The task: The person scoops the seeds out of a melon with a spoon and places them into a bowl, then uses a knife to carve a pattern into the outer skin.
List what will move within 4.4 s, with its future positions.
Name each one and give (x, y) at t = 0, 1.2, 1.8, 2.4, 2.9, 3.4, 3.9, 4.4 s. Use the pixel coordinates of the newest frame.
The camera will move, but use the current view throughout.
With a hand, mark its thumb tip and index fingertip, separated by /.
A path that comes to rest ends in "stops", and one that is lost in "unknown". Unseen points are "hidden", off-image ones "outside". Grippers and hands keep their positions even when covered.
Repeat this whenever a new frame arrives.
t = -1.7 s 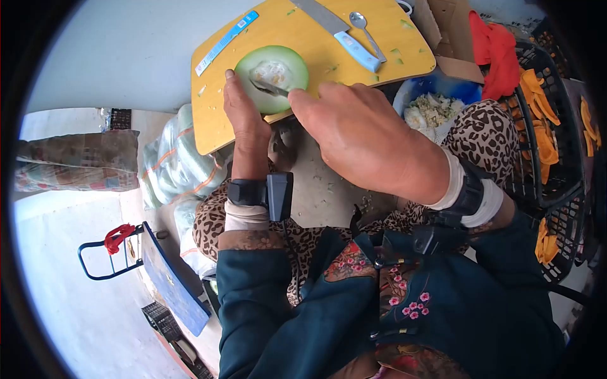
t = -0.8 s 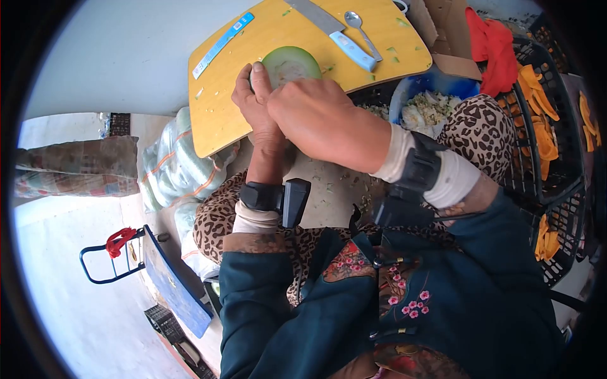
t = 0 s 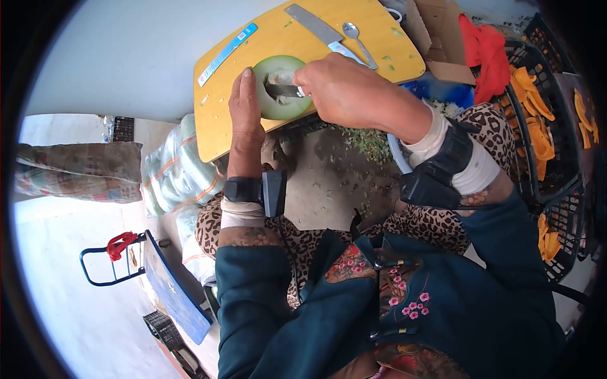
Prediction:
green melon half: (282, 87) (287, 107) (290, 99) (290, 100) (285, 97) (281, 91) (274, 97) (273, 96)
small knife with brown handle: (292, 91) (275, 98) (295, 86) (289, 83) (310, 81) (393, 35) (370, 40) (360, 33)
left hand: (246, 72)/(257, 70) (261, 71)/(267, 67) (266, 71)/(268, 65) (265, 74)/(267, 68) (249, 73)/(260, 69) (247, 72)/(253, 72) (239, 80)/(249, 78) (239, 79)/(253, 78)
right hand: (318, 89)/(315, 90) (285, 78)/(266, 80) (333, 91)/(324, 85) (310, 80)/(307, 79) (349, 94)/(340, 90) (407, 57)/(402, 46) (379, 62)/(382, 58) (366, 57)/(374, 48)

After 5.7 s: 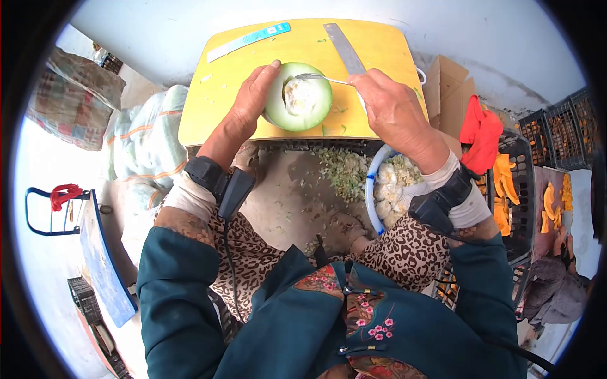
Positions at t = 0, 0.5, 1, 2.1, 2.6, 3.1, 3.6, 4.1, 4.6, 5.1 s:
green melon half: (297, 97) (307, 102) (309, 102) (315, 104) (317, 108) (314, 110) (315, 113) (312, 114) (309, 109) (305, 105)
metal spoon: (327, 80) (324, 88) (326, 87) (344, 102) (330, 102) (327, 106) (328, 109) (335, 119) (322, 120) (311, 119)
left hand: (276, 64)/(284, 74) (291, 68)/(293, 71) (296, 66)/(296, 74) (305, 69)/(300, 74) (308, 73)/(301, 77) (303, 76)/(295, 75) (299, 80)/(293, 78) (296, 82)/(292, 79) (288, 79)/(290, 79) (283, 76)/(287, 80)
right hand: (366, 95)/(360, 89) (355, 106)/(352, 100) (359, 102)/(352, 98) (373, 118)/(370, 114) (355, 113)/(354, 115) (346, 113)/(335, 107) (347, 114)/(338, 111) (355, 122)/(344, 117) (333, 124)/(326, 121) (321, 121)/(317, 115)

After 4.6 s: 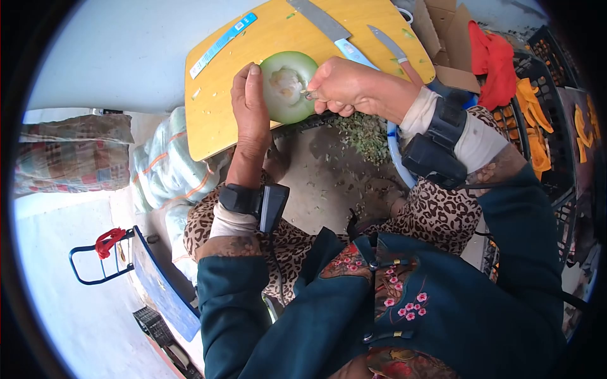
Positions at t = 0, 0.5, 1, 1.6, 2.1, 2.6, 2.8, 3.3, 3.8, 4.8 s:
green melon half: (288, 87) (282, 85) (283, 88) (281, 85) (282, 87) (287, 89) (287, 88) (282, 88) (267, 90) (272, 94)
metal spoon: (306, 93) (296, 96) (310, 91) (294, 97) (294, 100) (323, 99) (325, 97) (351, 67) (329, 70) (280, 81)
white melon seed core: (285, 83) (280, 82) (281, 88) (278, 82) (285, 80) (315, 80) (358, 87) (357, 92) (415, 121) hidden
left hand: (252, 68)/(259, 66) (246, 68)/(257, 68) (245, 69)/(257, 66) (242, 70)/(255, 68) (242, 70)/(254, 70) (255, 68)/(261, 68) (253, 68)/(258, 67) (245, 71)/(255, 70) (224, 81)/(245, 74) (227, 81)/(247, 72)
right hand: (315, 95)/(310, 93) (302, 95)/(298, 90) (314, 88)/(306, 90) (298, 96)/(294, 93) (304, 98)/(295, 101) (335, 108)/(323, 104) (344, 113)/(333, 108) (379, 81)/(364, 70) (421, 104)/(422, 101) (323, 82)/(310, 75)

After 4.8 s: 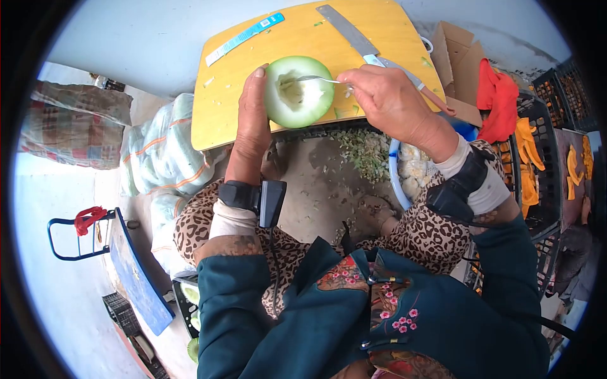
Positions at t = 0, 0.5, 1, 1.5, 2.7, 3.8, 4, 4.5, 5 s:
green melon half: (298, 92) (298, 93) (297, 95) (304, 94) (310, 95) (311, 101) (310, 98) (301, 94) (299, 92)
metal spoon: (315, 79) (305, 83) (311, 97) (308, 86) (308, 96) (318, 103) (333, 94) (312, 99) (314, 98)
left hand: (259, 69)/(276, 67) (265, 68)/(279, 64) (261, 71)/(276, 66) (278, 69)/(282, 63) (289, 67)/(287, 62) (291, 76)/(291, 65) (283, 72)/(286, 64) (268, 71)/(281, 66) (269, 70)/(281, 64)
right hand: (357, 88)/(345, 79) (325, 105)/(322, 98) (340, 107)/(335, 105) (325, 103)/(323, 100) (329, 107)/(331, 109) (351, 110)/(331, 102) (349, 101)/(333, 91) (337, 106)/(318, 99) (326, 102)/(313, 97)

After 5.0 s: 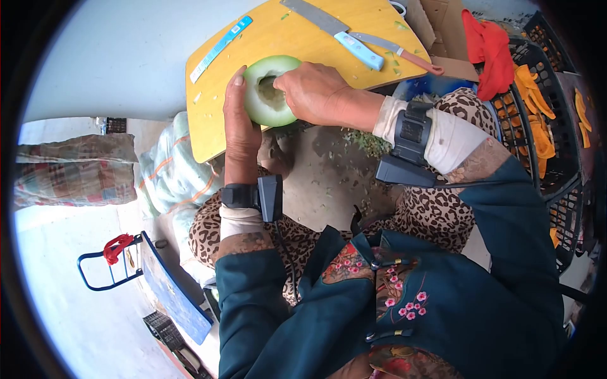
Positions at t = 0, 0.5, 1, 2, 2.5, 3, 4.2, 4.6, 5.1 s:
green melon half: (271, 91) (276, 92) (277, 92) (282, 92) (285, 89) (320, 83) (339, 74) (343, 69) (334, 68)
metal spoon: (282, 95) (283, 94) hidden hidden (293, 85) hidden (342, 75) (400, 76) hidden
left hand: (235, 80)/(249, 70) (240, 78)/(251, 68) (249, 73)/(253, 66) (254, 75)/(252, 69) (259, 73)/(256, 70) (306, 56)/(288, 52) (317, 48)/(308, 47) (326, 42)/(308, 46) (315, 45)/(306, 45)
right hand: (296, 94)/(285, 92) (312, 93)/(299, 94) (302, 93)/(298, 95) (303, 93)/(295, 92) (313, 82)/(297, 81) (347, 71)/(345, 75) (374, 72)/(350, 68) (429, 58)/(412, 59) (365, 81)/(365, 79)

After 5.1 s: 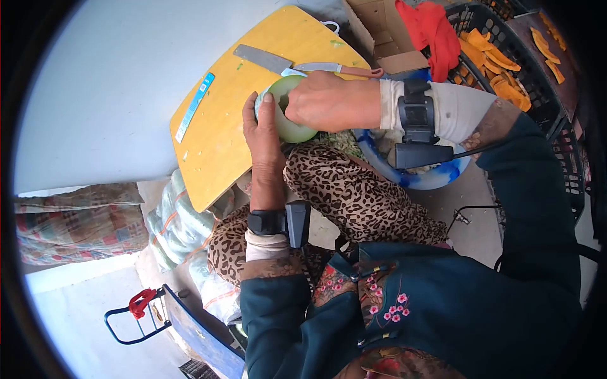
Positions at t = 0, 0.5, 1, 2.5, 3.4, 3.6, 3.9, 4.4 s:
green melon half: (287, 109) (290, 118) (293, 120) (290, 108) (284, 116) stops
left hand: (263, 96)/(260, 94) (264, 105)/(259, 96) (263, 106)/(261, 95) (251, 100)/(269, 92) (245, 109)/(259, 97) unknown
right hand: (314, 115)/(314, 112) (316, 101)/(312, 100) (317, 99)/(315, 97) (372, 84)/(362, 84) (322, 120)/(309, 118) (327, 114)/(312, 110) (308, 125)/(294, 120) (307, 122)/(304, 120)

